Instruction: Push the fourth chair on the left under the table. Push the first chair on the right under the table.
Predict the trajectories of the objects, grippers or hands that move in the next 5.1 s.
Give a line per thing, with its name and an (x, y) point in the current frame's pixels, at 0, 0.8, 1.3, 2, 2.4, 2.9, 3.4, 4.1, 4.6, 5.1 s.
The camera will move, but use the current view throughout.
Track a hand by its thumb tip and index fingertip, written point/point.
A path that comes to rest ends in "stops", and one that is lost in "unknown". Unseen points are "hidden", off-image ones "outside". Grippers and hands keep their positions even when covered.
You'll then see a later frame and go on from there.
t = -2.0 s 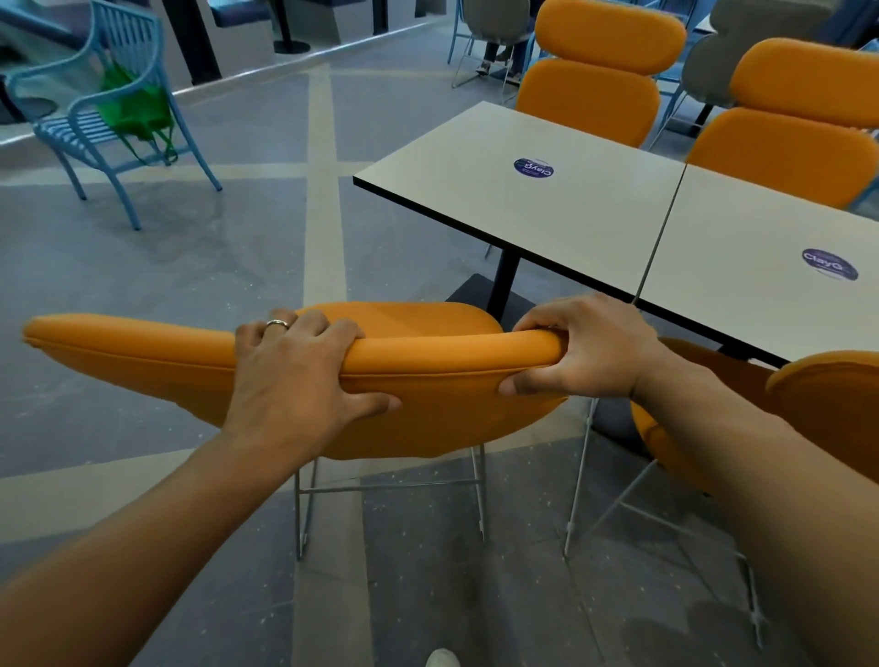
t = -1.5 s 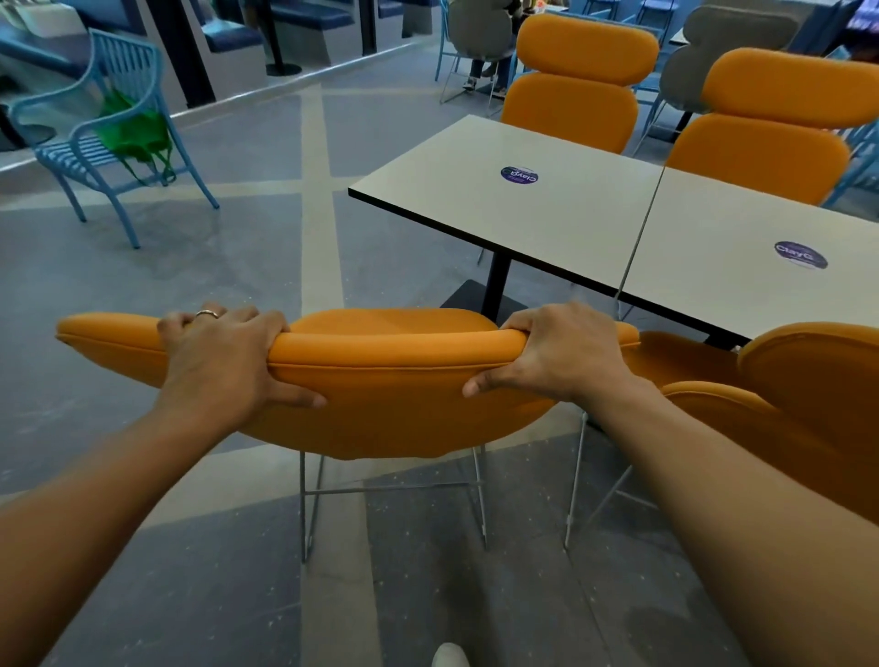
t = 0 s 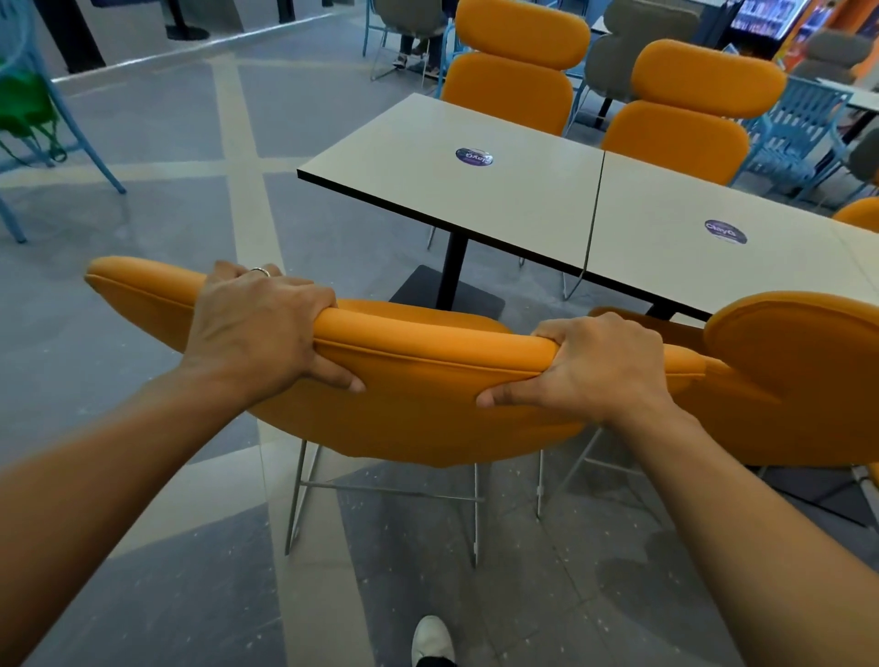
orange padded chair: (412, 399) (423, 354) (434, 327) (438, 315) (440, 315) (426, 324) stops
left hand: (376, 377)/(323, 330) (397, 283)/(358, 247) (410, 225)/(377, 198) (411, 193)/(387, 168) (395, 161)/(393, 148) (258, 100)/(261, 104) (169, 76)/(174, 80) (262, 40)/(265, 42) (297, 30)/(301, 32) (328, 14)/(333, 17)
right hand: (483, 387)/(534, 361) (479, 292)/(526, 284) (478, 228)/(516, 230) (474, 196)/(510, 203) (456, 176)/(479, 188) (318, 109)/(338, 118) (229, 79)/(249, 88) (299, 63)/(308, 71) (328, 48)/(334, 53) (357, 28)/(363, 34)

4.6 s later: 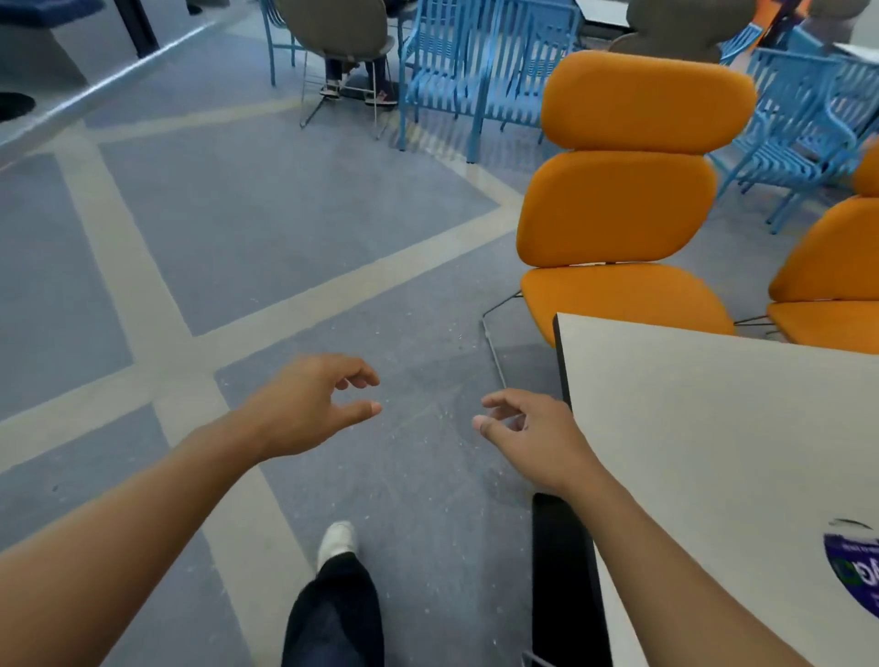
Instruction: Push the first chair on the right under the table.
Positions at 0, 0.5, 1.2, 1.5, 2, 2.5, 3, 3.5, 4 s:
left hand: (381, 406)/(379, 384) (371, 221)/(375, 216) (474, 126)/(476, 127) (493, 109)/(496, 112) (519, 68)/(526, 71) (580, 60)/(589, 62) (649, 56)/(686, 46) (651, 57)/(679, 72) (647, 77)/(677, 87)
right hand: (477, 415)/(481, 403) (450, 242)/(457, 243) (530, 158)/(538, 162) (561, 131)/(573, 136) (611, 78)/(619, 88) (638, 48)/(660, 66) (649, 50)/(662, 72) (653, 51)/(665, 64) (640, 58)/(655, 77)

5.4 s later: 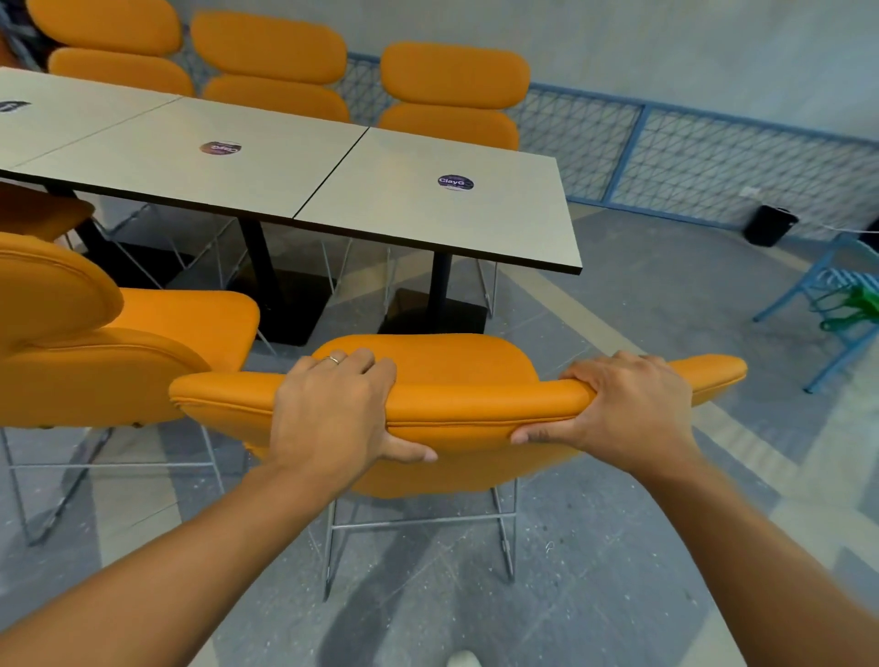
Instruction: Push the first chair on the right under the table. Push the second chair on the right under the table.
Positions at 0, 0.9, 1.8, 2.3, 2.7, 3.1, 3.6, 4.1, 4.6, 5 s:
orange padded chair: (439, 433) (438, 351) (446, 302) (442, 306) (446, 294) stops
orange padded chair: (103, 360) (103, 360) (103, 360) (103, 360) (103, 360) (103, 360) (103, 360) (103, 360) (16, 360) (45, 363)
left hand: (441, 454)/(376, 400) (416, 291)/(378, 253) (437, 215)/(402, 197) (432, 204)/(411, 186) (366, 204)/(356, 184) (203, 287)/(197, 276) outside outside outside outside
right hand: (517, 429)/(560, 394) (466, 282)/(511, 273) (474, 202)/(509, 209) (471, 198)/(492, 201) (383, 206)/(383, 200) (243, 308)/(252, 295) outside outside outside outside

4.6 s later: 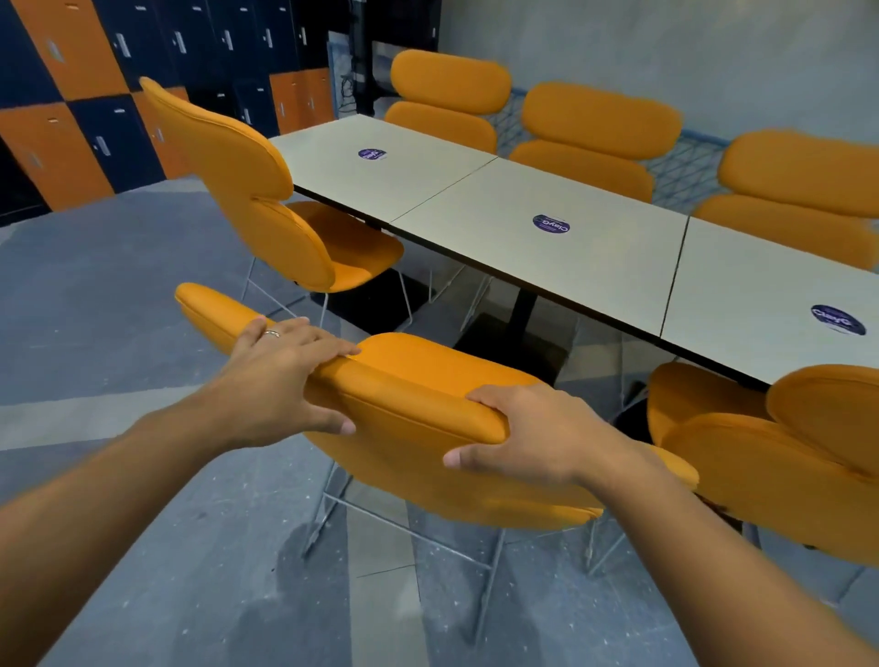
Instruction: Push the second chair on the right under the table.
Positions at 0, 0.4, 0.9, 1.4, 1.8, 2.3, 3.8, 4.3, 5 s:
orange padded chair: (412, 440) (434, 447) (441, 451) (440, 447) (427, 431) (428, 405) (518, 355) (522, 351) (519, 344)
left hand: (360, 423)/(363, 342) (324, 431)/(345, 348) (337, 428)/(335, 358) (329, 403)/(322, 347) (300, 358)/(309, 313) (316, 307)/(328, 277) (506, 250)/(489, 223) (516, 249)/(493, 227) (498, 223)/(502, 207)
right hand: (441, 451)/(457, 400) (405, 446)/(481, 404) (404, 444)/(489, 421) (390, 422)/(479, 422) (345, 381)/(439, 391) (357, 324)/(437, 344) (549, 249)/(588, 257) (562, 248)/(599, 255) (556, 254)/(587, 242)

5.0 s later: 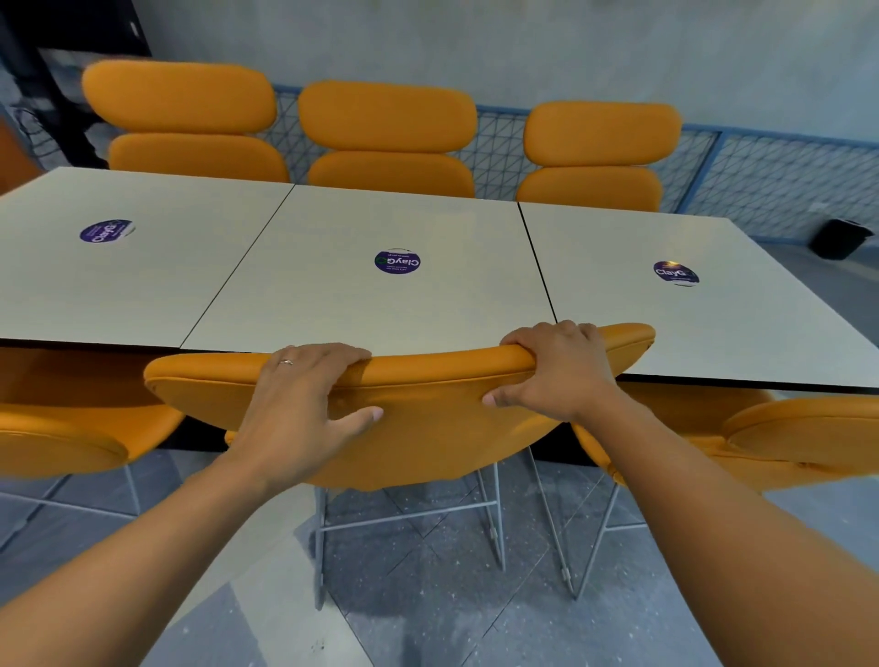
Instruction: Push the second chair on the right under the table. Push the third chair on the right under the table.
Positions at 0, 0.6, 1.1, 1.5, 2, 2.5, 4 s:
orange padded chair: (62, 429) (62, 429) (62, 429) (62, 429) (62, 429) (62, 429) outside
left hand: (383, 405)/(369, 355) (169, 492)/(172, 440) outside outside outside outside outside
right hand: (476, 394)/(497, 345) (242, 494)/(267, 440) outside outside outside outside outside

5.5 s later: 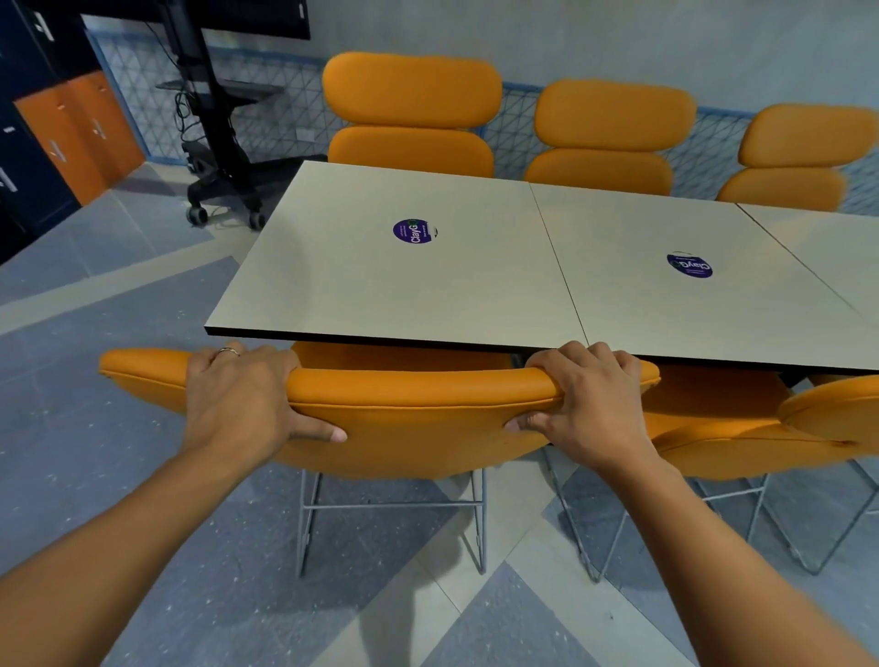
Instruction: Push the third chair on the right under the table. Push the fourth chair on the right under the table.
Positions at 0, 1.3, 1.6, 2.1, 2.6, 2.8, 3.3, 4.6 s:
orange padded chair: (405, 426) (390, 426) (393, 426) (380, 428) (380, 428) (380, 428) (380, 428) hidden
left hand: (353, 431)/(299, 392) (330, 435)/(290, 360) (323, 426)/(297, 360) (33, 419)/(42, 375) outside outside outside (128, 104)/(137, 96)
right hand: (502, 419)/(528, 366) (490, 432)/(518, 368) (482, 419)/(498, 362) (236, 384)/(248, 355) outside/(29, 304) outside/(30, 281) (73, 217)/(92, 204) (170, 117)/(185, 116)

